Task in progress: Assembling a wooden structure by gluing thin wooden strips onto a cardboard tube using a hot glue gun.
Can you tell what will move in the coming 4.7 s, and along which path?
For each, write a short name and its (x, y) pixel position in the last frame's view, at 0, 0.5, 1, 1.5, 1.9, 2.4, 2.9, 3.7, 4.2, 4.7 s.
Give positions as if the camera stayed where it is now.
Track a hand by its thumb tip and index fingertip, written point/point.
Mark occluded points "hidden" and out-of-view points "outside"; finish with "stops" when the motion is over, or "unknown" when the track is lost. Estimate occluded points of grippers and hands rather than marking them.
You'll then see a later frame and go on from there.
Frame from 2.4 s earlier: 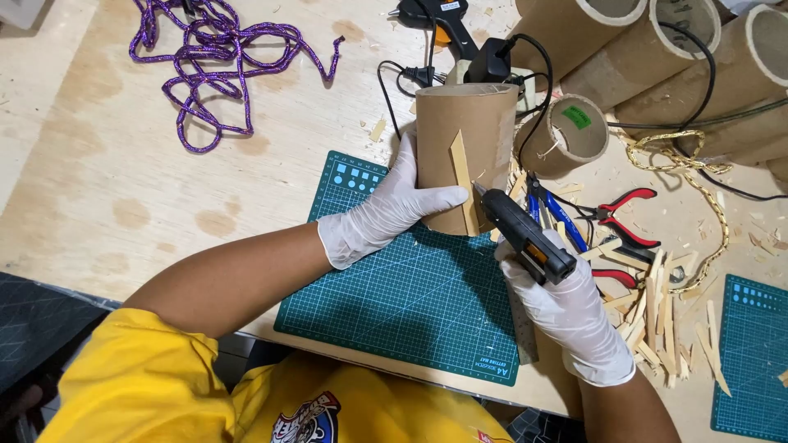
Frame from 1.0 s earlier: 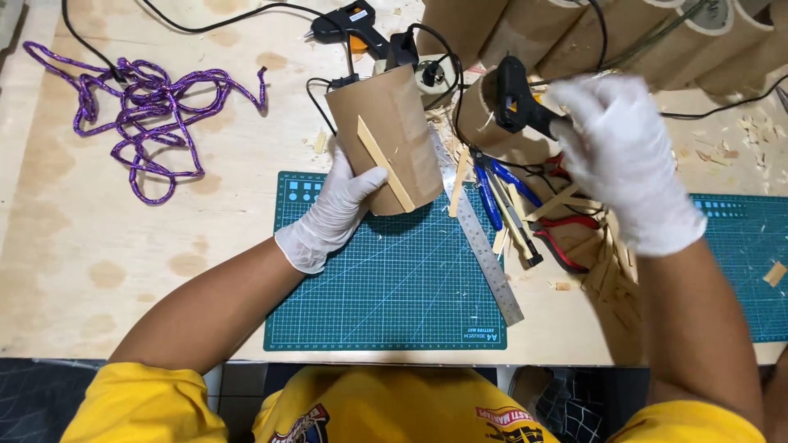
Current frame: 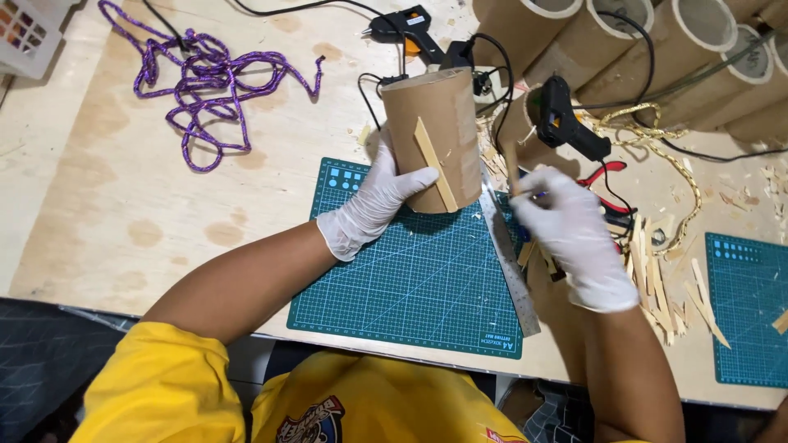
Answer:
tan pointed wooden strip: (512, 169) (481, 156) (463, 140) (453, 150) (467, 139) (461, 148) (454, 156) (448, 156) stops
right hand: (514, 199)/(513, 187) (471, 183)/(492, 154) (465, 171)/(485, 153) (470, 170)/(475, 155) (479, 168)/(488, 151) (471, 168)/(475, 145) (465, 177)/(469, 151) (457, 181)/(463, 157) (454, 183)/(466, 157) (461, 171)/(452, 161)

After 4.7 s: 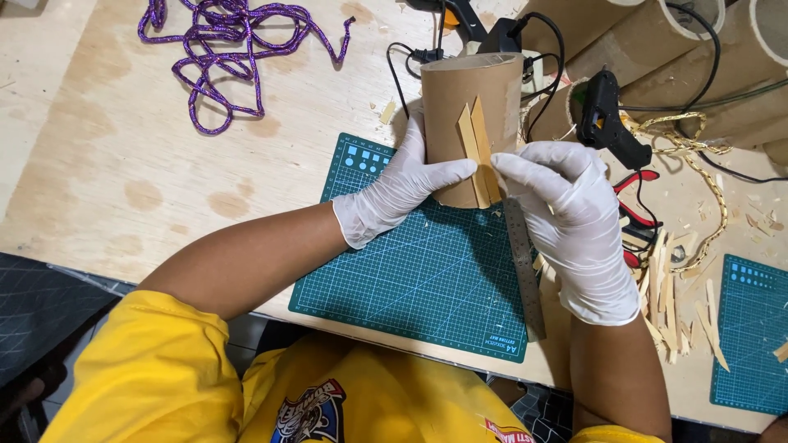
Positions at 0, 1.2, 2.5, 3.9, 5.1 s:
cardboard tube with wooden strips: (472, 129) (473, 135) (446, 117) (470, 120) (459, 108)
black hot glue gun: (608, 119) (608, 119) (608, 119) (607, 118) (543, 169)
tan pointed wooden strip: (484, 148) (485, 155) (451, 142) (471, 141) (460, 127)
left hand: (486, 167)/(451, 94) (485, 172)/(455, 102) (454, 127)/(427, 87) (470, 163)/(429, 80) (463, 146)/(428, 77)
right hand: (498, 168)/(490, 157) (503, 175)/(495, 160) (458, 193)/(476, 161) (611, 153)/(639, 96) (540, 198)/(538, 163)

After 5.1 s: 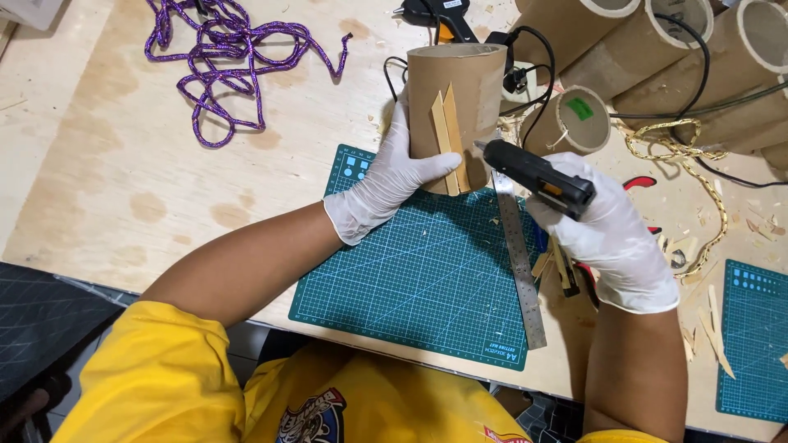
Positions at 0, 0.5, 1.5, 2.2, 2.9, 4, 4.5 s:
black hot glue gun: (537, 177) (530, 172) (522, 173) (519, 175) (525, 172) (525, 172) (526, 184)
right hand: (535, 206)/(532, 171) (524, 196)/(516, 176) (510, 199)/(517, 165) (513, 201)/(514, 173) (516, 199)/(520, 172) (518, 199)/(521, 172) (526, 211)/(522, 177)

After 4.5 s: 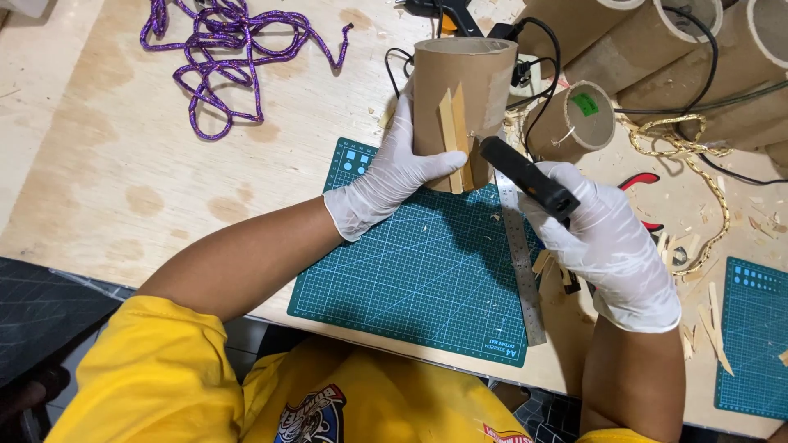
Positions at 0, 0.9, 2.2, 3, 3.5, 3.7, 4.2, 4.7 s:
black hot glue gun: (529, 180) (602, 128) stops
pale pointed wooden strip: hidden hidden hidden (528, 118) (504, 123) (503, 111) (480, 129) (472, 127)
right hand: (529, 207)/(525, 172) (668, 227)/(664, 212) (642, 237)/(644, 226) (505, 138)/(519, 130) (493, 138)/(520, 131) (505, 138)/(513, 126) (488, 150)/(494, 133) (484, 150)/(488, 134)

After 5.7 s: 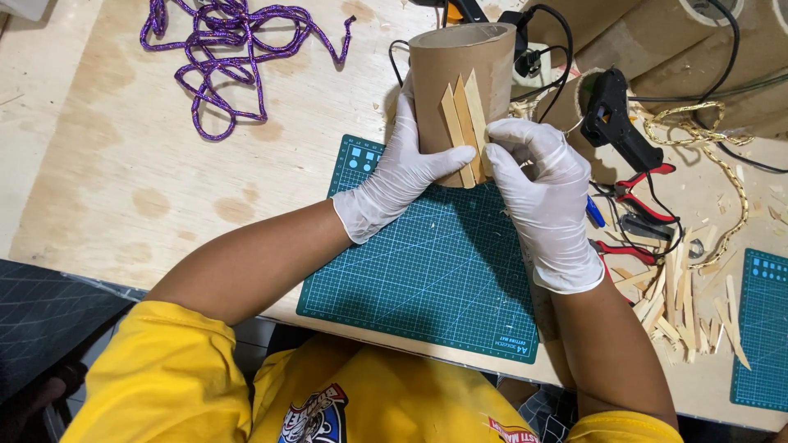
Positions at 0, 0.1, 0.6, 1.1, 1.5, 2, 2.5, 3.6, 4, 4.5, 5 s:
cardboard tube with wooden strips: (462, 105) (461, 105) (463, 105) (467, 107) (471, 109) (471, 108) (467, 106) (435, 99) (431, 96) (439, 99) (439, 96)
tan pointed wooden strip: (468, 128) (468, 128) (466, 128) (471, 131) (474, 134) (475, 132) (476, 132) (440, 134) (435, 130) (443, 135) (441, 132)
pale pointed wooden strip: (479, 122) (479, 122) (478, 124) (482, 127) (485, 128) (486, 126) (489, 128) (452, 126) (444, 121) (453, 126) (451, 122)
left hand: (470, 148)/(423, 74) (472, 150)/(424, 76) (475, 151)/(427, 76) (479, 156)/(429, 74) (476, 159)/(431, 77) (484, 157)/(435, 75) (477, 156)/(420, 68) (436, 105)/(410, 66) (427, 98)/(400, 63) (433, 101)/(406, 62) (432, 98)/(408, 61)
right hand: (490, 142)/(497, 126) (489, 144)/(495, 127) (488, 147)/(493, 128) (495, 142)/(488, 122) (498, 142)/(489, 116) (496, 144)/(488, 117) (521, 141)/(507, 102) (462, 167)/(475, 141) (459, 165)/(472, 139) (607, 166)/(632, 101) (479, 168)/(478, 151)

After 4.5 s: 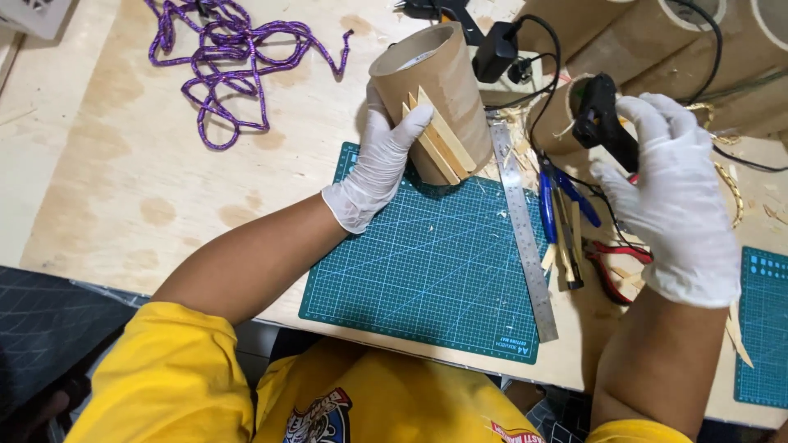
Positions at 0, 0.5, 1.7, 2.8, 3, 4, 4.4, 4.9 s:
cardboard tube with wooden strips: (433, 105) (434, 102) (433, 104) (445, 100) (441, 85) (457, 100) (458, 101) (469, 116)
black hot glue gun: (601, 119) (601, 119) (601, 119) (601, 119) (601, 119) (659, 105) (610, 176) (550, 176)
tan pointed wooden strip: (438, 139) (437, 136) (442, 139) (446, 124) (426, 105) (427, 130) (426, 131) (441, 144)
pale pointed wooden strip: (448, 130) (446, 126) (452, 132) (456, 117) (436, 97) (433, 123) (433, 125) (450, 142)
left hand: (428, 106)/(402, 70) (427, 103)/(403, 69) (436, 109)/(402, 70) (461, 142)/(399, 60) (440, 122)/(419, 84) (450, 152)/(449, 101) (453, 152)/(453, 106) (456, 170)/(455, 114)
right hand: (598, 166)/(619, 103) (473, 170)/(472, 153) (472, 167)/(474, 148) (493, 167)/(485, 147) (613, 137)/(601, 108) (650, 146)/(652, 109) (599, 230)/(598, 190) (555, 215)/(537, 196)

